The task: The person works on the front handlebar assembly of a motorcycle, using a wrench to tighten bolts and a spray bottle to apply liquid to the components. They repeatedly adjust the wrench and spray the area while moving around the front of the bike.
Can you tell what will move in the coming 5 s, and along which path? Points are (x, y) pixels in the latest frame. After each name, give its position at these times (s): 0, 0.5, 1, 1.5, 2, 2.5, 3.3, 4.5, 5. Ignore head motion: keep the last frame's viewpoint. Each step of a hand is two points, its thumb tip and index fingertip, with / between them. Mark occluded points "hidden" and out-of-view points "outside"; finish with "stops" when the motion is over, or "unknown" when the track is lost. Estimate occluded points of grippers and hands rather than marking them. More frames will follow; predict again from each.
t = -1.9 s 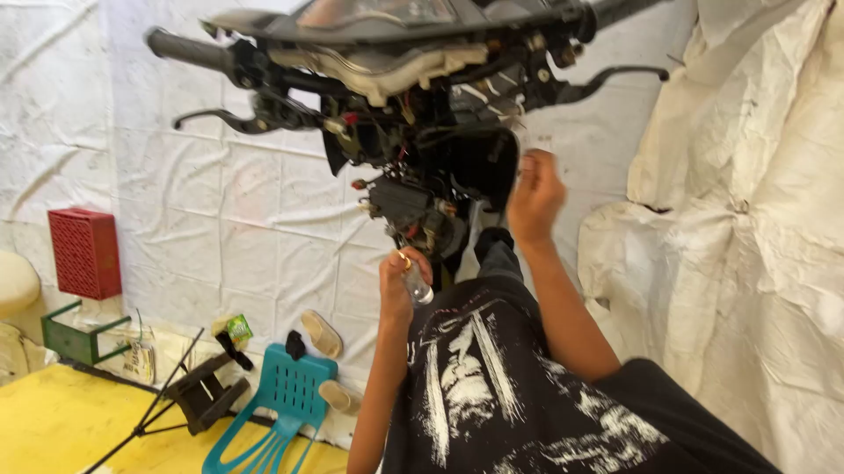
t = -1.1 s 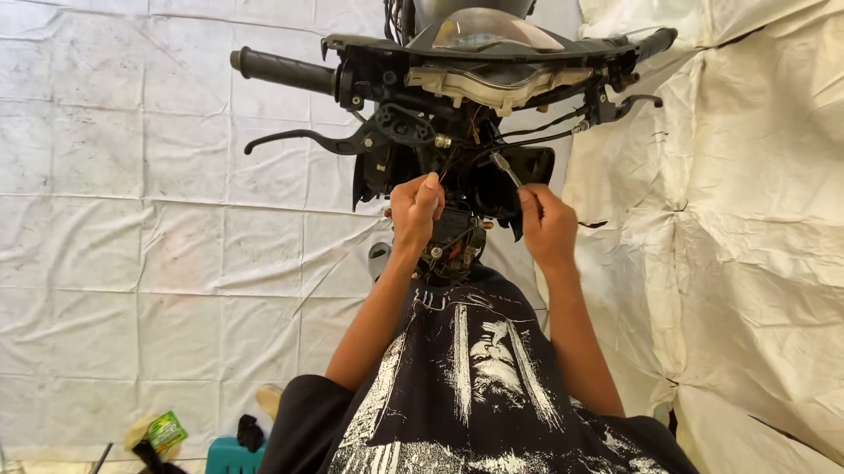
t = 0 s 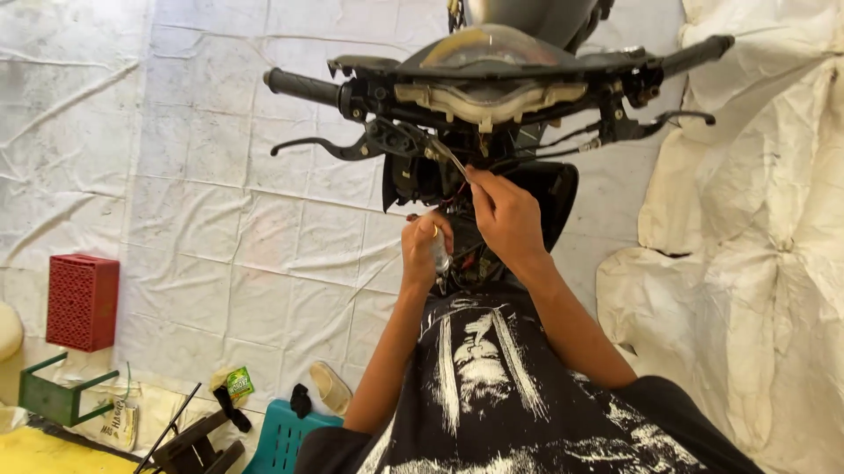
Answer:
small clear spray bottle: (439, 252) (440, 256) (441, 259) (438, 252) (428, 241) (422, 243) (422, 252) (425, 249) (431, 254)
slim gray wrench-like hand tool: (460, 166) (470, 172) (468, 165) (465, 171) (444, 178) (468, 158) (458, 177) (463, 154) (502, 154)
left hand: (428, 220)/(451, 239) (421, 224)/(448, 237) (423, 229)/(450, 241) (416, 223)/(445, 232) (401, 213)/(433, 218) (395, 213)/(428, 221) (397, 220)/(429, 229) (410, 217)/(436, 230) (427, 228)/(447, 243)
right hand: (476, 184)/(466, 175) (483, 186)/(471, 176) (482, 178)/(472, 165) (471, 189)/(455, 191) (450, 182)/(436, 179) (475, 157)/(461, 151) (465, 198)/(449, 197) (464, 176)/(454, 179) (498, 175)/(486, 177)

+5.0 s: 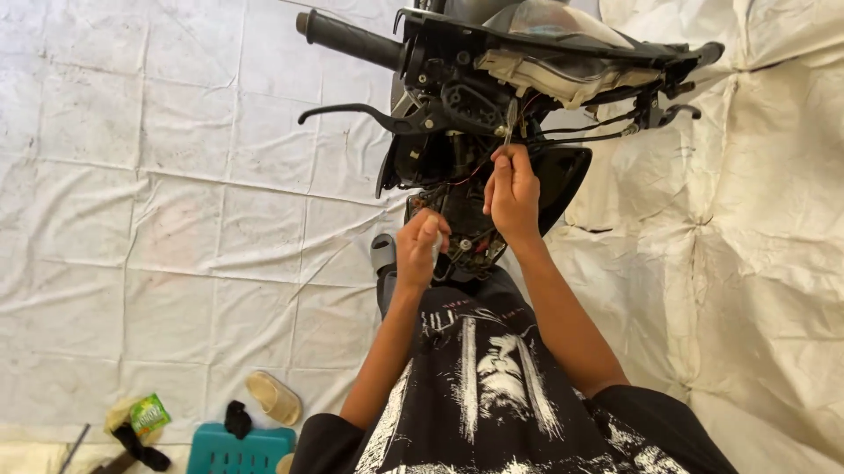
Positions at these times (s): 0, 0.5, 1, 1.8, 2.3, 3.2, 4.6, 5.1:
small clear spray bottle: (437, 246) (430, 197) (478, 219) (467, 244) (463, 253) (457, 249) (444, 256) (443, 260)
slim gray wrench-like hand tool: (508, 138) (493, 204) (557, 243) (567, 213) (552, 205) (576, 208) (499, 216) (499, 231)
left hand: (433, 219)/(449, 233) (451, 174)/(450, 209) (476, 187)/(480, 216) (483, 225)/(477, 247) (485, 236)/(473, 255) (473, 232)/(463, 250) (453, 229)/(451, 243) (454, 238)/(448, 250)
right hand: (504, 159)/(491, 162) (500, 222)/(487, 225) (559, 259)/(546, 256) (554, 246)/(567, 217) (560, 216)/(544, 208) (582, 225)/(577, 230) (499, 233)/(497, 241) (501, 243)/(498, 256)

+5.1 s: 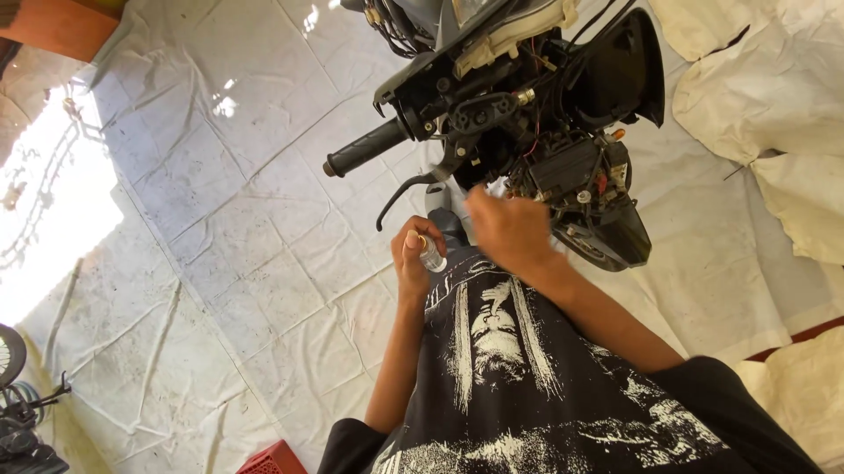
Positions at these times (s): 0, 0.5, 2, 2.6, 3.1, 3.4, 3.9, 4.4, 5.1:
small clear spray bottle: (430, 254) (425, 258) (470, 255) (456, 252) (450, 252) (455, 251) (456, 249) (448, 242) (447, 240)
slim gray wrench-like hand tool: (462, 192) (463, 174) (510, 183) (549, 163) (500, 190) (488, 210) (546, 152) (527, 133) (549, 143)
left hand: (412, 235)/(440, 239) (402, 242)/(432, 241) (483, 236)/(486, 253) (468, 232)/(473, 247) (457, 232)/(465, 247) (463, 234)/(469, 246) stops
right hand: (472, 201)/(480, 212) (471, 188)/(485, 192) (514, 199)/(525, 209) (547, 181)/(555, 191) (500, 201)/(508, 212) (490, 215)/(499, 223) (549, 167)/(558, 178) (559, 142)/(562, 163) (562, 157)/(569, 160)

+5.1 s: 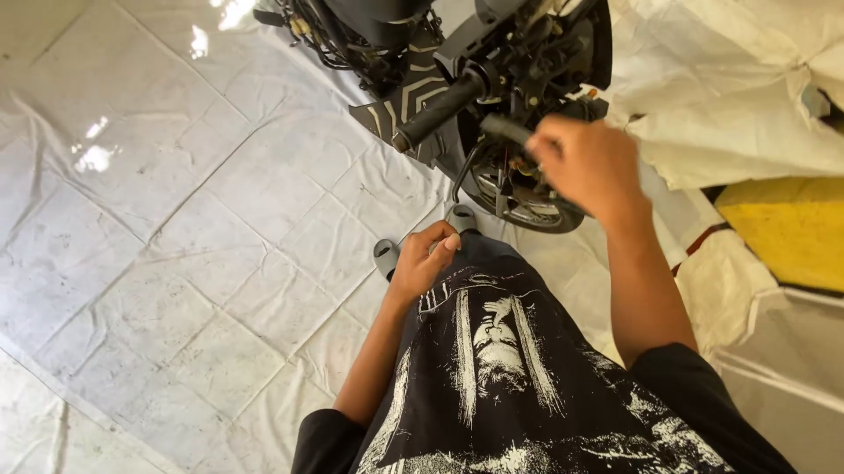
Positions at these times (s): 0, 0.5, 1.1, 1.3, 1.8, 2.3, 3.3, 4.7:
small clear spray bottle: (437, 250) (435, 261) (426, 275) (423, 280) (422, 281) (421, 279) (431, 278) (431, 281)
slim gray wrench-like hand tool: (521, 136) (485, 186) (475, 159) (449, 175) (437, 170) (446, 156) (431, 163) (415, 188)
left hand: (455, 239)/(458, 250) (448, 242)/(453, 253) (413, 246)/(435, 253) (398, 250)/(424, 256) (393, 256)/(420, 259) (399, 257)/(421, 258) (420, 256)/(435, 257) (417, 258)/(434, 261)
right hand: (537, 146)/(541, 149) (494, 192)/(504, 201) (479, 165)/(483, 164) (459, 175)/(459, 183) (454, 176)/(456, 179) (468, 157)/(486, 167) (455, 168)/(455, 171) (432, 191)/(435, 194)

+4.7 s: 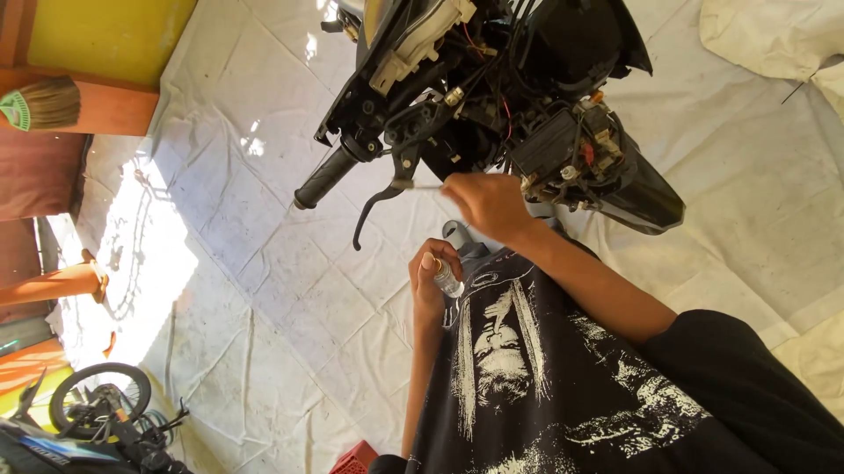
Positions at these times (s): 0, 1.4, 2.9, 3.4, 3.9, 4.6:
small clear spray bottle: (447, 278) (451, 276) (415, 223) (433, 216) stops
slim gray wrench-like hand tool: (429, 187) (435, 175) (520, 162) (523, 176) (496, 178) (482, 169)
left hand: (427, 258)/(455, 256) (429, 257)/(461, 254) (433, 215)/(446, 224) (448, 202)/(445, 225) (440, 202)/(441, 231) (437, 192)/(449, 220)
right hand: (445, 188)/(451, 191) (445, 173)/(447, 173) (530, 167)/(530, 173) (535, 181)/(533, 180) (510, 191)/(503, 178) (507, 191)/(494, 188)

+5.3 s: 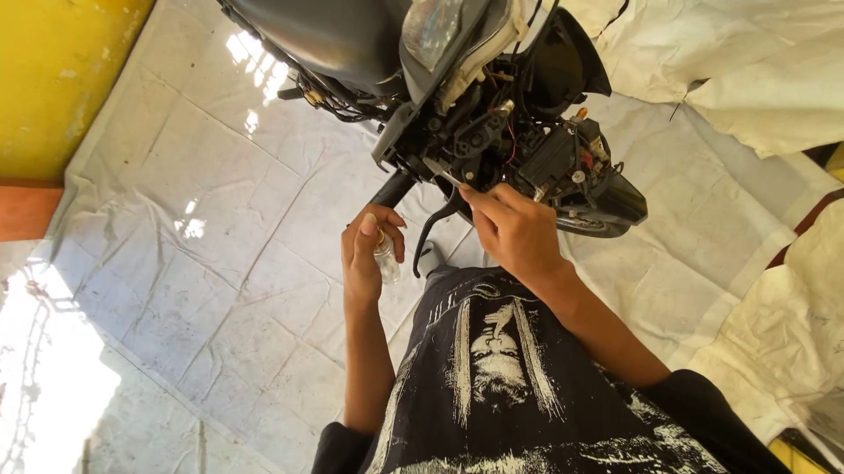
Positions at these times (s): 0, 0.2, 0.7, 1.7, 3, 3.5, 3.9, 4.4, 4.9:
small clear spray bottle: (385, 257) (391, 257) (404, 255) (398, 257) (396, 249) (388, 245) (375, 237) (373, 241) (443, 262)
slim gray wrench-like hand tool: (455, 182) (465, 183) (465, 189) (479, 163) (433, 122) (441, 100) (440, 107) (473, 113) (477, 134)
left hand: (370, 219)/(405, 225) (382, 221)/(413, 230) (404, 223)/(429, 232) (401, 224)/(427, 236) (392, 216)/(418, 223) (387, 215)/(411, 226) (378, 209)/(402, 222) (373, 209)/(403, 220) (436, 243)/(473, 248)
right hand: (479, 199)/(466, 199) (485, 197)/(473, 195) (472, 215)/(468, 209) (482, 193)/(479, 179) (470, 116)/(484, 116) (474, 96)/(474, 107) (463, 120)/(465, 125) (505, 124)/(499, 118) (498, 136)/(488, 131)

